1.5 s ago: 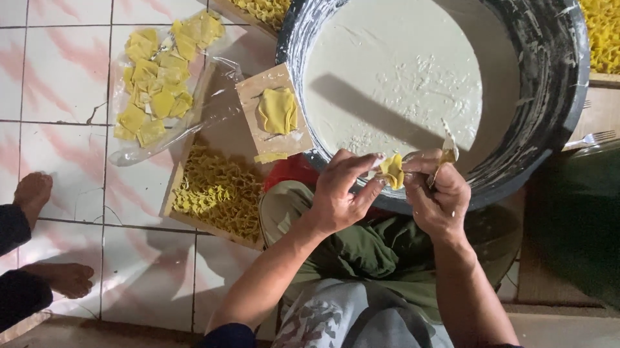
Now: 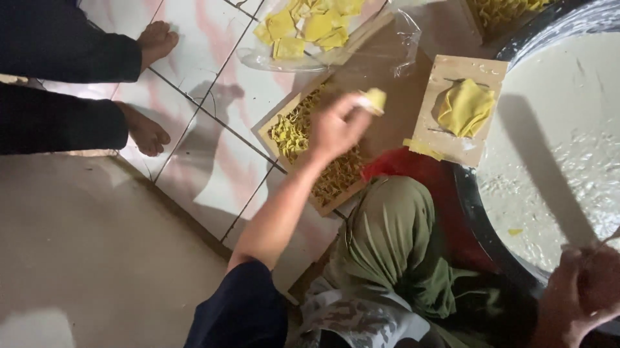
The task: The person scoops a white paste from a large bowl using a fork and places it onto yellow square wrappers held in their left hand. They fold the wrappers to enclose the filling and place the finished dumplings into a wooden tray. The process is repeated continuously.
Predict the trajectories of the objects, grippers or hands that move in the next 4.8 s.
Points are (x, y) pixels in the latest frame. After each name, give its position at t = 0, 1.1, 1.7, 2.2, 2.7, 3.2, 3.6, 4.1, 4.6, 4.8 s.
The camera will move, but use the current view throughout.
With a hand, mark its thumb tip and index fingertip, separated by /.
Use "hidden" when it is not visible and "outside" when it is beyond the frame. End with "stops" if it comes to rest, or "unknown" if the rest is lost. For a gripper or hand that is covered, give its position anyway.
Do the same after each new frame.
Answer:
metal fork: (608, 240) (598, 246) (568, 227) (534, 169) (498, 108) (493, 114) (490, 109) (496, 112) (560, 103) (532, 97)
yellow square wrapper: (467, 107) (467, 107) (467, 107) (469, 111) (466, 105) (455, 109) (471, 104) (456, 106) (456, 100) (452, 100)
left hand: (368, 108)/(370, 101) (351, 90)/(352, 75) (440, 134)/(455, 117) (452, 120)/(451, 116) (446, 124)/(448, 120) (435, 101)/(432, 92) (468, 128)/(440, 123) (445, 99)/(441, 103) (447, 114)/(446, 108) (453, 108)/(436, 115)
right hand: (576, 251)/(574, 254) (561, 259)/(576, 258) (550, 247)/(556, 240) (509, 189)/(517, 178) (460, 128)/(479, 124) (464, 133)/(479, 124) (469, 132)/(476, 130) (470, 139)/(484, 125) (520, 115)/(504, 108) (493, 116)/(483, 112)

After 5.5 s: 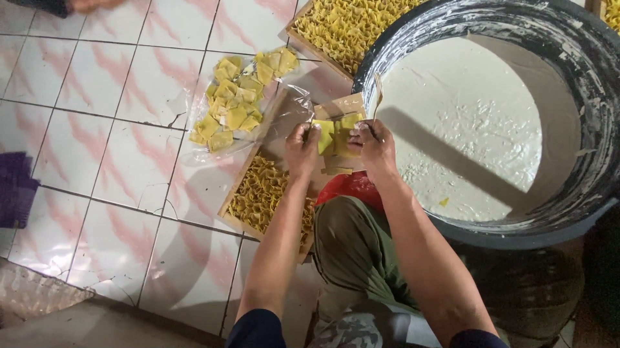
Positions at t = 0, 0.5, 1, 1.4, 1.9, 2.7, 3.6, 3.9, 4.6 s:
metal fork: (377, 104) (381, 105) (384, 114) (403, 115) (379, 146) (371, 126) (494, 123) (517, 125) (468, 206)
yellow square wrapper: (324, 135) (303, 128) (323, 111) (336, 112) stops
yellow square wrapper: hidden (350, 135) (350, 135) (350, 135) (356, 133) (305, 125) (462, 142) (484, 145) (416, 132)
left hand: (316, 126)/(319, 131) (291, 116)/(297, 121) (312, 102)/(314, 102) (349, 129)/(348, 121) (339, 141)/(343, 144) (286, 129)/(292, 128) (445, 156)/(439, 135) (451, 156)/(447, 152) (385, 134)/(385, 132)
right hand: (364, 126)/(358, 125) (367, 125)/(360, 124) (368, 134)/(366, 127) (385, 137)/(382, 133) (363, 148)/(362, 141) (368, 148)/(366, 141) (447, 149)/(453, 145) (478, 149)/(477, 148) (492, 213)/(476, 211)

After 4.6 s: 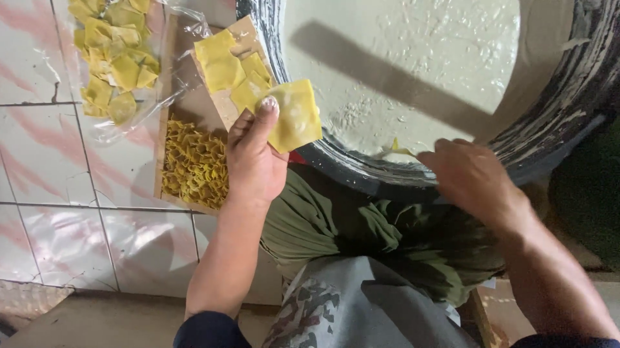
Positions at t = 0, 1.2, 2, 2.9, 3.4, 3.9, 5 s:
metal fork: (415, 157) (410, 132) (454, 147) (484, 164) (433, 149) (391, 143) (411, 124)
yellow square wrapper: (292, 115) (372, 101) (395, 158) (399, 194) (379, 203) hidden hidden
left hand: (267, 107)/(272, 98) (334, 95)/(355, 86) (384, 136)/(392, 138) (386, 193)/(385, 192) (368, 197)/(378, 184) (326, 207)/(351, 219) (258, 149)/(258, 148)
right hand: (442, 163)/(425, 161) (418, 168)/(424, 147) (415, 161)/(423, 152) (407, 178)/(435, 161) (387, 190)/(410, 162) (361, 186)/(384, 148) (400, 156)/(409, 135)

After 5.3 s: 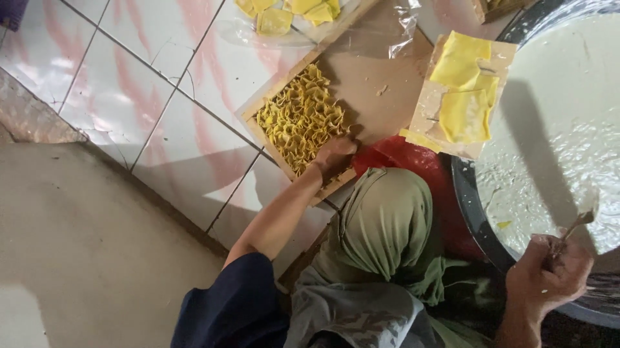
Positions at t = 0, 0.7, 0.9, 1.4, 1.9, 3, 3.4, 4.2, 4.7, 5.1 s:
metal fork: (577, 222) (570, 225) (568, 223) (575, 227) (528, 240) (586, 233) (579, 252) outside outside outside
yellow square wrapper: (467, 113) (468, 116) (482, 119) (495, 157) (542, 153) (569, 199) (591, 203) (599, 250) outside (607, 273)
left hand: (357, 149)/(361, 149) (433, 133)/(451, 133) (474, 122)/(467, 120) (510, 147)/(504, 135) (548, 142)/(537, 140) (553, 176)/(560, 177) (581, 177)/(581, 175) (609, 233)/(597, 233) (612, 277)/outside (614, 278)/(615, 272)
right hand: (547, 241)/(567, 232) (543, 238)/(562, 235) (547, 242)/(557, 235) (572, 257)/(575, 233) (547, 269)/(536, 258) (564, 265)/(590, 249) (589, 291)/(587, 272) (612, 269)/outside outside (599, 275)/outside

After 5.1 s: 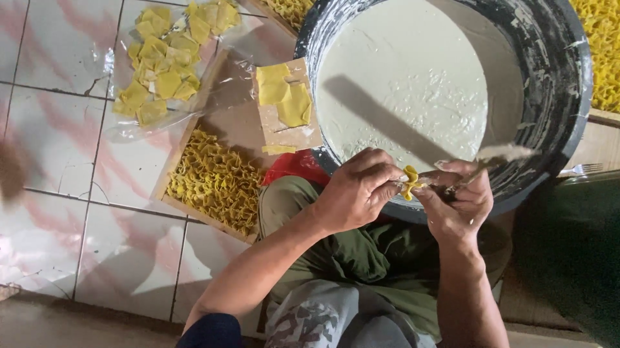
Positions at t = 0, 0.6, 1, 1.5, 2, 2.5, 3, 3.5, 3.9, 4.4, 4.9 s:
metal fork: (480, 169) (397, 140) (344, 138) (400, 149) (370, 127) (349, 100) (353, 100) (356, 100) (359, 102) (403, 160) (373, 173)
yellow square wrapper: (272, 84) (272, 84) (272, 84) (272, 84) (272, 84) (272, 84) (272, 84) (275, 73) (270, 90) (299, 121) (318, 115)
yellow square wrapper: (410, 182) (362, 175) (297, 169) hidden hidden hidden hidden hidden hidden hidden hidden
yellow square wrapper: (294, 104) (294, 104) (294, 104) (294, 104) (294, 104) (298, 97) (300, 92) (302, 113) stops
left hand: (400, 183)/(400, 179) (348, 188)/(369, 187) (285, 181)/(293, 179) (242, 157)/(245, 149) (255, 168)/(259, 169) (302, 121)/(297, 111) (303, 113)/(302, 111) (275, 107)/(281, 90) (250, 86)/(254, 87) (301, 125)/(289, 110) (302, 94)/(308, 103)
right hand: (416, 185)/(444, 166) (370, 184)/(395, 154) (337, 168)/(341, 140) (393, 168)/(396, 160) (373, 150)/(360, 143) (351, 130)/(349, 120) (354, 128)/(351, 116) (356, 127)/(352, 115) (358, 128)/(353, 118) (401, 167)/(392, 157) (387, 194)/(377, 185)

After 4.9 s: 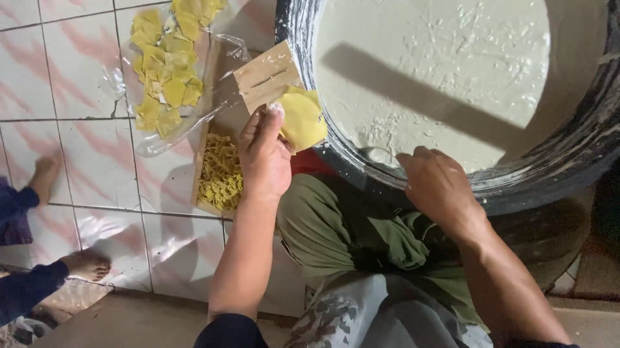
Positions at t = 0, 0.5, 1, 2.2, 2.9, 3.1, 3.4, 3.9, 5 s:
metal fork: (395, 158) (389, 160) (407, 131) (463, 129) (479, 131) (482, 133) (474, 139) (482, 140) (427, 131)
yellow square wrapper: (301, 121) (297, 116) (360, 115) (408, 155) (424, 154) (418, 157) (417, 162) (409, 158) (392, 178)
left hand: (273, 106)/(284, 112) (269, 108)/(277, 114) (338, 100)/(341, 110) (392, 143)/(401, 146) (400, 175)/(394, 157) (392, 181)/(391, 148) (393, 181)/(395, 170) (382, 173)/(362, 123) (377, 184)/(389, 165)
right hand: (414, 181)/(401, 171) (406, 170)/(396, 163) (422, 173)/(421, 151) (422, 162)/(432, 151) (434, 163)/(442, 151) (433, 164)/(443, 153) (426, 168)/(435, 160) (426, 170)/(435, 162) (397, 178)/(428, 138)

